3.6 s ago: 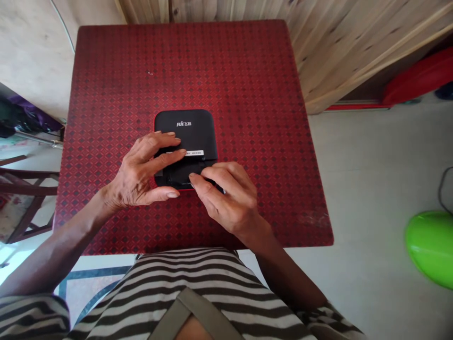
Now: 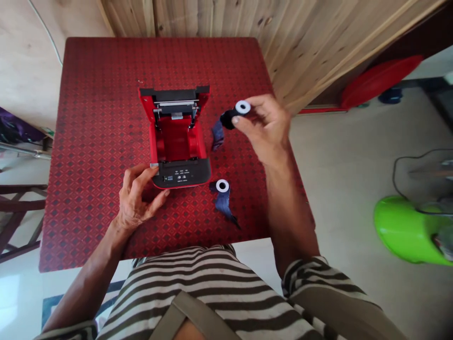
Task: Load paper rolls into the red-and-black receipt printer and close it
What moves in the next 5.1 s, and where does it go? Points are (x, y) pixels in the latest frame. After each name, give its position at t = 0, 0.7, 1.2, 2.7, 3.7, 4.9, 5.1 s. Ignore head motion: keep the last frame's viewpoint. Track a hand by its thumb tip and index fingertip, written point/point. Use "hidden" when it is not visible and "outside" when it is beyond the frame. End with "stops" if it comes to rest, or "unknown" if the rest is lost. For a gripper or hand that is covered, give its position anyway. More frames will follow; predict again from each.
red-and-black receipt printer: (178, 141) (176, 139) (178, 139) (178, 139) (179, 150) stops
dark paper roll with white ends: (236, 113) (224, 126) stops
dark paper roll with white ends: (220, 187) (220, 187) (235, 174) (176, 148) hidden hidden hidden
right hand: (230, 119)/(238, 110) (233, 177)/(229, 166) (221, 184)/(208, 164) (173, 168)/(169, 169) (183, 171)/(175, 172) (207, 159)/(199, 163) (206, 159)/(200, 165)

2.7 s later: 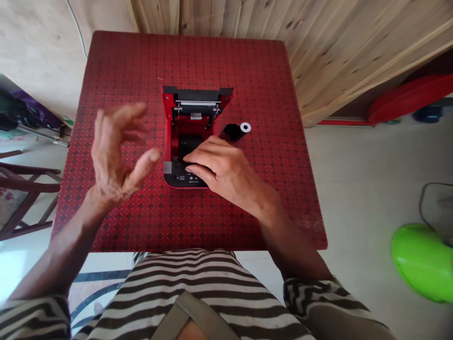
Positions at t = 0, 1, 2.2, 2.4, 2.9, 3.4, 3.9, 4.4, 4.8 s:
red-and-black receipt printer: (193, 139) (192, 150) (191, 151) (191, 150) (191, 149) (190, 145) (193, 141) stops
dark paper roll with white ends: (190, 147) hidden hidden hidden hidden (189, 147) (189, 147) (195, 145) (242, 181)
right hand: (185, 168)/(181, 168) (196, 172)/(187, 172) (220, 162)/(210, 165) (218, 162)/(211, 167) (217, 163)/(211, 168) (216, 164)/(209, 165) (187, 139)/(182, 145) (196, 145)/(189, 142) (237, 187)/(242, 176)

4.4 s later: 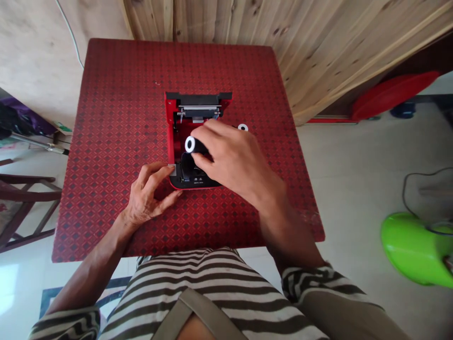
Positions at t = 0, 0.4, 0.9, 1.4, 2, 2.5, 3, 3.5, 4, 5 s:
red-and-black receipt printer: (196, 141) (195, 142) (195, 142) (196, 142) (196, 142) (197, 142) (197, 142) (199, 149) (198, 153) (196, 153)
dark paper roll with white ends: (241, 128) (241, 128) (241, 128) (293, 126) (191, 146) (193, 147) (193, 150) hidden hidden hidden
dark paper roll with white ends: (198, 146) (244, 180) (231, 185) stops
left hand: (180, 190)/(173, 167) (180, 190)/(172, 166) (180, 190)/(173, 165) (180, 190)/(173, 165) (180, 191)/(173, 166) (180, 191)/(174, 167) (162, 149)/(152, 114) (196, 164)/(192, 122) (194, 196)/(197, 156) (182, 191)/(175, 168)
right hand: (199, 147)/(192, 144) (239, 185)/(243, 175) (246, 160)/(248, 149) (279, 142)/(262, 124) (196, 150)/(188, 146) (193, 147)/(186, 151) (187, 178)/(182, 165) (201, 172)/(190, 174) (202, 173)/(191, 176) (215, 156)/(212, 159)

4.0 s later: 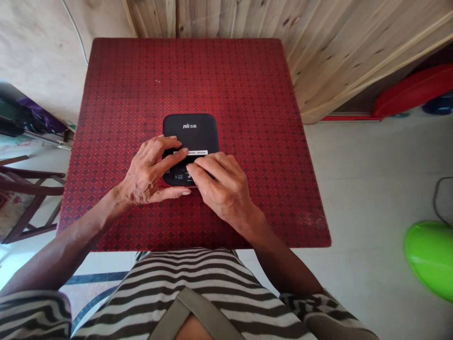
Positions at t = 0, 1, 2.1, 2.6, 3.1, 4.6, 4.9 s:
red-and-black receipt printer: (190, 150) (191, 150) (192, 151) (190, 139) stops
dark paper roll with white ends: hidden hidden (189, 148) (189, 148) (187, 146) (238, 136) (238, 136)
dark paper roll with white ends: (228, 184) (228, 184) (228, 184) (228, 184) (228, 184) (227, 182) (249, 172)
left hand: (187, 194)/(190, 154) (177, 188)/(168, 166) (177, 188)/(165, 168) (176, 188)/(167, 165) stops
right hand: (194, 171)/(184, 174) (212, 154)/(210, 158) (213, 153)/(210, 156) (221, 140)/(215, 145) (186, 141)/(180, 146) (226, 189)/(221, 177) (234, 182)/(221, 161)

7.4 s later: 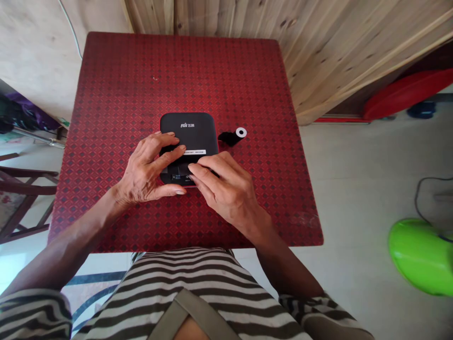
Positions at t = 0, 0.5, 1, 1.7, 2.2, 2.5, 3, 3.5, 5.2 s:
red-and-black receipt printer: (188, 148) (188, 151) (189, 150) (189, 150) (189, 150) (188, 145) (188, 140) stops
dark paper roll with white ends: (236, 136) (236, 136) (236, 136) (236, 136) (236, 136) (236, 136) (236, 136) hidden (308, 165)
left hand: (182, 194)/(187, 152) (183, 200)/(185, 152) (172, 194)/(164, 168) (172, 189)/(166, 167) stops
right hand: (196, 173)/(186, 173) (199, 175)/(188, 169) (218, 166)/(213, 158) (213, 169)/(206, 166) (213, 169)/(206, 167) (216, 167)/(210, 162) (180, 143)/(178, 151) (191, 150)/(188, 145) (318, 196)/(260, 158)

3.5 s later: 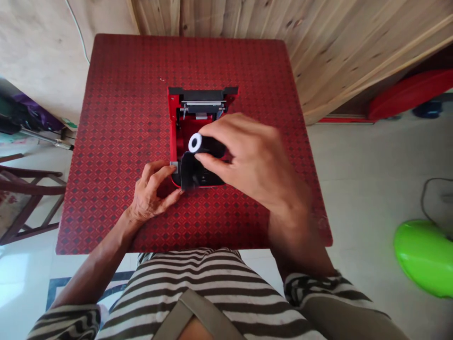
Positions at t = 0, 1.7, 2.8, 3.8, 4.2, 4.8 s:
red-and-black receipt printer: (198, 138) (197, 139) (199, 138) (199, 148) stops
dark paper roll with white ends: hidden (338, 165) (195, 146) hidden hidden hidden
dark paper roll with white ends: (206, 145) hidden (238, 190) stops
left hand: (182, 190)/(174, 166) (182, 189)/(174, 166) (180, 192)/(173, 167) (192, 190)/(196, 149) (194, 198)/(194, 155) (187, 195)/(177, 165)
right hand: (203, 151)/(200, 146) (345, 197)/(278, 158) (206, 144)/(185, 145) (209, 174)/(195, 168) (207, 175)/(196, 171) (231, 142)/(225, 149)

